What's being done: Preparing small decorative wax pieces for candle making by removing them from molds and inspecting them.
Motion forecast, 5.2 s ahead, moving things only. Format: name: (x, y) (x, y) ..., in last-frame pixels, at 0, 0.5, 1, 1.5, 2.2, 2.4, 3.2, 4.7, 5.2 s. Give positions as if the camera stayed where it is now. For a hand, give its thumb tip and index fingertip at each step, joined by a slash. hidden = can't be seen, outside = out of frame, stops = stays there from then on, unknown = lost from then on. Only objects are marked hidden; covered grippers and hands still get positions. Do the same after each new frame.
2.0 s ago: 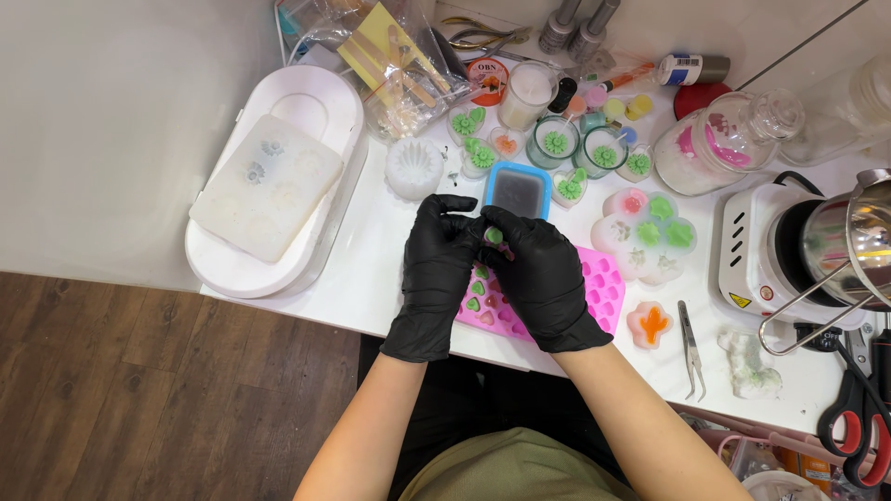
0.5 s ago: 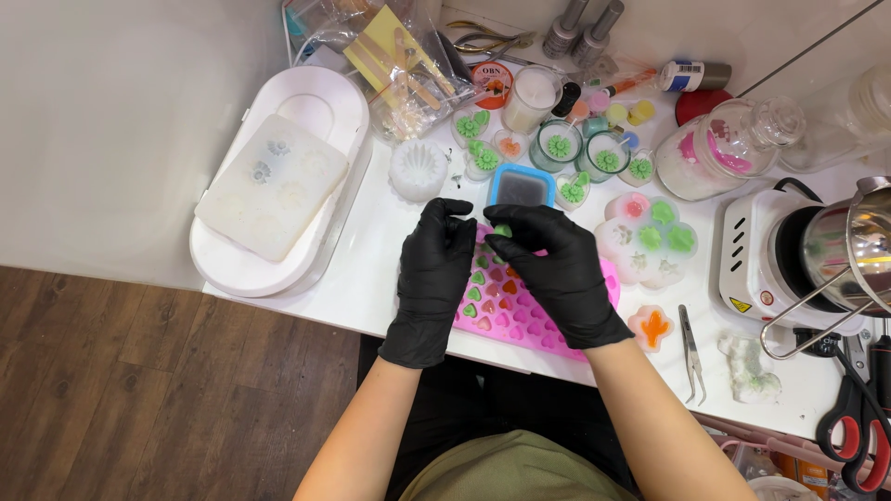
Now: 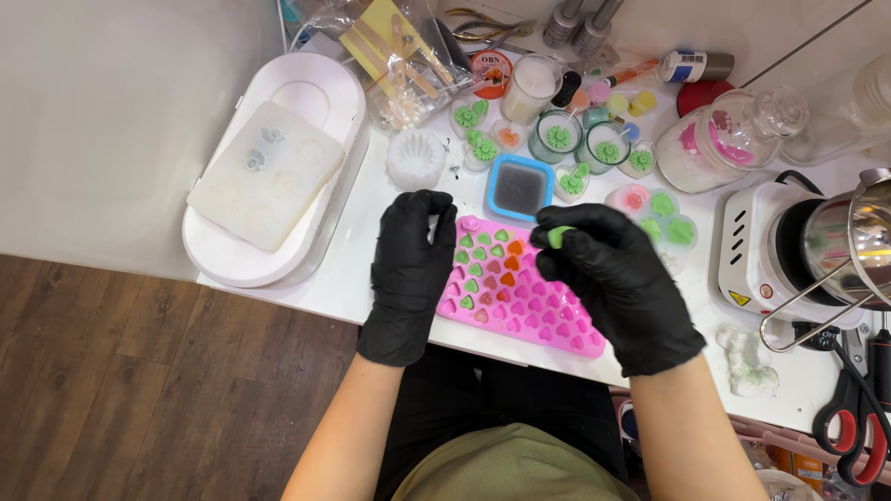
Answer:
green wax heart: (560, 237) (547, 307) (556, 322) (561, 322) (557, 311) (553, 308) (584, 263) (641, 150) (628, 147)
left hand: (449, 212)/(446, 203) (528, 326)/(536, 296) (534, 332)/(559, 313) (537, 334)/(559, 318) (531, 324)/(560, 303) (509, 312)/(551, 301) (468, 309)/(490, 287) unknown
right hand: (568, 241)/(556, 219) (546, 336)/(535, 276) (576, 381)/(568, 288) (571, 383)/(569, 301) (584, 361)/(608, 285) (559, 342)/(563, 299) (611, 251)/(573, 252) (642, 163)/(646, 141) (638, 165)/(635, 141)

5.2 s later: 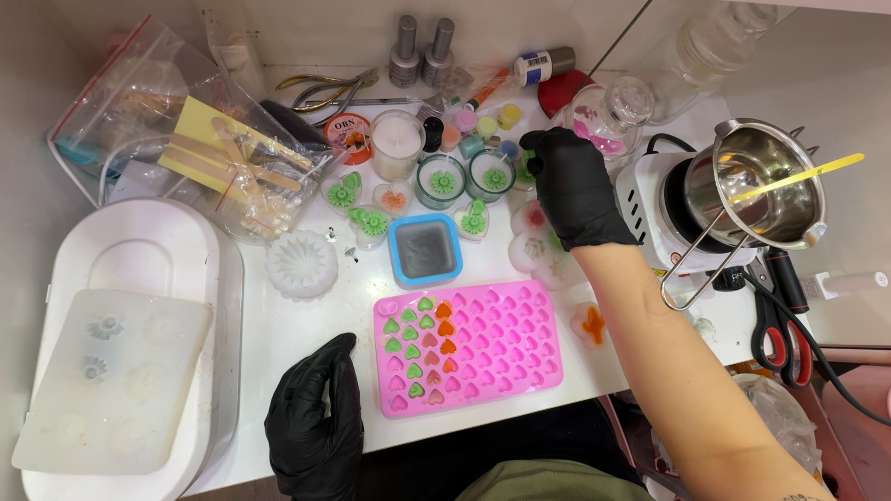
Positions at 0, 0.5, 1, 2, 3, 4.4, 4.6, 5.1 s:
pink silicone heart mold: (468, 348) (468, 348) (468, 348) (481, 333) (472, 331) (469, 330) (468, 331) (472, 337)
right hand: (542, 170)/(532, 147) (542, 164)/(523, 138) (530, 274)/(505, 242) (468, 336)/(449, 307) (419, 304)/(417, 297) (477, 292)/(459, 269) (460, 317)/(441, 291) (405, 355)/(397, 294)

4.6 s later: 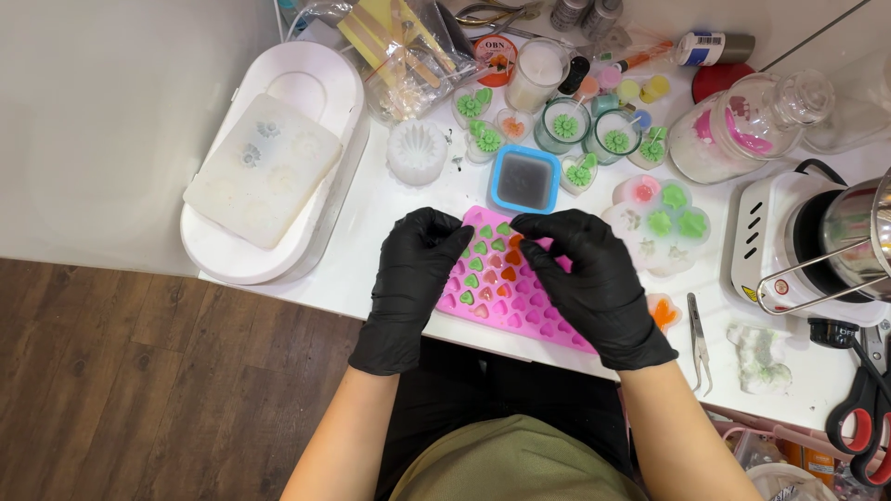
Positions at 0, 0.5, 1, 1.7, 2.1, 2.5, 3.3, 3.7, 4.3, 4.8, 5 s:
left hand: (468, 233)/(455, 235) (469, 228)/(456, 235) (466, 226)/(458, 235) (469, 226)/(458, 234) (469, 223)/(460, 235) (470, 219)/(458, 234) (469, 221)/(455, 215) (471, 223)/(456, 206) (462, 218)/(461, 209) stops
right hand: (526, 253)/(518, 221) (463, 267)/(479, 205) (457, 269)/(481, 197) (464, 269)/(485, 200) (461, 268)/(481, 196) (461, 266)/(478, 196) (459, 266)/(475, 195) (461, 267)/(474, 197) (464, 268)/(472, 199) (470, 255)/(475, 206) (473, 249)/(471, 210)

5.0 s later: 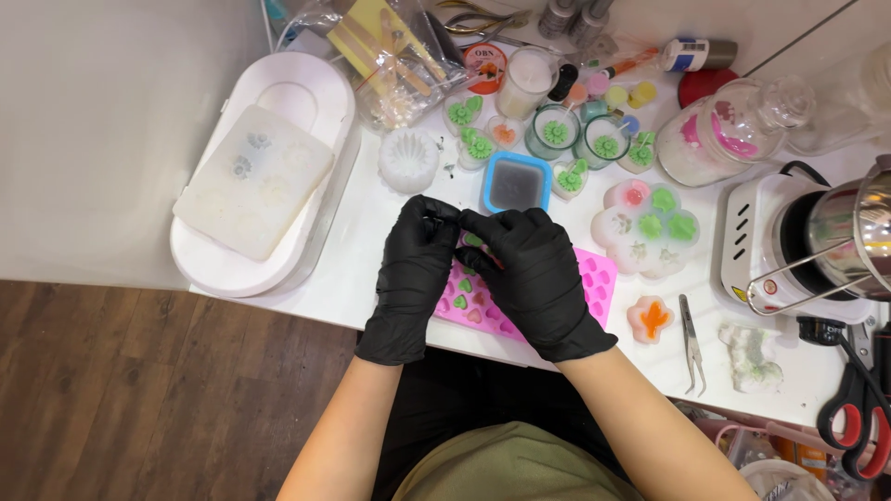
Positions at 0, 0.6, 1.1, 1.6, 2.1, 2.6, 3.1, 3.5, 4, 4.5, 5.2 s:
green wax heart: (472, 239) (474, 240) (492, 227) (569, 240) (570, 280) (570, 315) (578, 327) (572, 332) (592, 338) (603, 346) (613, 351)
pink silicone heart mold: (522, 289) (533, 283) (532, 283) (543, 298) stops
left hand: (456, 223)/(450, 217) (453, 227)/(449, 218) (452, 227)/(450, 217) (463, 228)/(447, 202) (560, 316)/(591, 263) (583, 326)/(591, 292) (594, 350)/(605, 305) (592, 352)/(601, 306) (600, 355)/(605, 314) (575, 352)/(594, 336) (576, 365)/(596, 349)
right hand: (467, 258)/(464, 220) (470, 257)/(466, 221) (486, 247)/(483, 212) (579, 245)/(543, 227) (562, 295)/(542, 277) (571, 309)/(550, 300) (577, 326)/(555, 310) (578, 327)/(555, 313) (682, 302)/(613, 297) (595, 376)/(610, 309) (598, 371)/(621, 314)

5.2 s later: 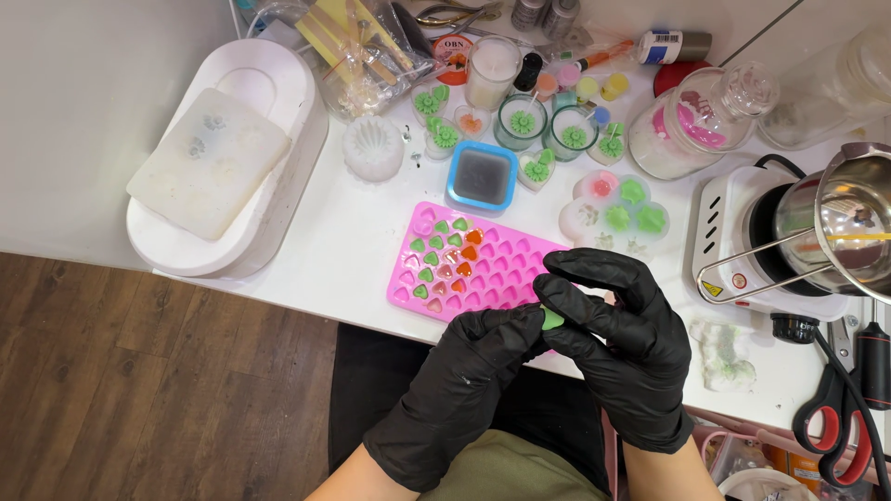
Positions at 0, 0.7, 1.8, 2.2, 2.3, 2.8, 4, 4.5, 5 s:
green wax heart: (551, 319) (552, 313) (558, 323) (478, 230) (474, 189) (521, 127) (511, 203) (519, 261) (536, 293)
left hand: (518, 334)/(541, 321) (523, 327)/(542, 307) (534, 328)/(549, 321) (499, 247)/(505, 216) (494, 202)/(499, 170) (524, 134)/(532, 120) (447, 210)/(499, 180) (496, 245)/(512, 215) (533, 312)/(523, 231)
right hand: (535, 337)/(552, 277) (533, 336)/(556, 289) (549, 350)/(542, 292) (552, 317)/(560, 267) (545, 316)/(549, 268) (537, 311)/(531, 271) (503, 226)/(526, 177) (503, 289)/(511, 228) (516, 321)/(523, 265)

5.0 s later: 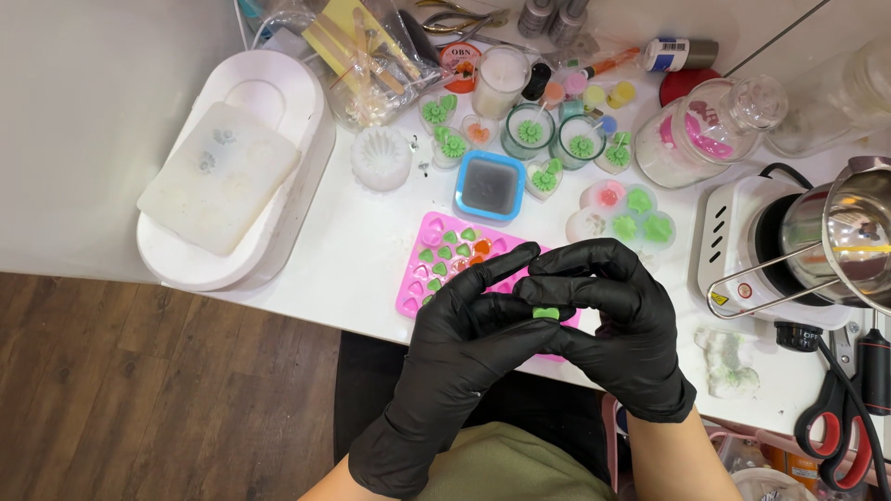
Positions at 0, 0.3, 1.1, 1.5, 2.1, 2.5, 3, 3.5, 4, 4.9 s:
green wax heart: (546, 313) (551, 330) (566, 360) (573, 365) (577, 368) (577, 369) (575, 369) (572, 366) (573, 365) (578, 326)
left hand: (544, 334)/(532, 251) (549, 355)/(535, 265) (561, 388)/(542, 329) (566, 391)/(546, 335) (574, 395)/(560, 339) (572, 390)/(566, 340) (573, 388)/(554, 338) (571, 389)/(556, 341) (572, 388)/(563, 341) (526, 335)/(547, 300)
right hand: (525, 339)/(532, 286) (529, 357)/(549, 305) (596, 364)/(615, 331) (596, 364)/(622, 341) (599, 363)/(619, 342) (598, 367)/(622, 336) (599, 363)/(610, 336) (596, 361)/(608, 334) (593, 361)/(607, 330) (549, 362)/(573, 296)

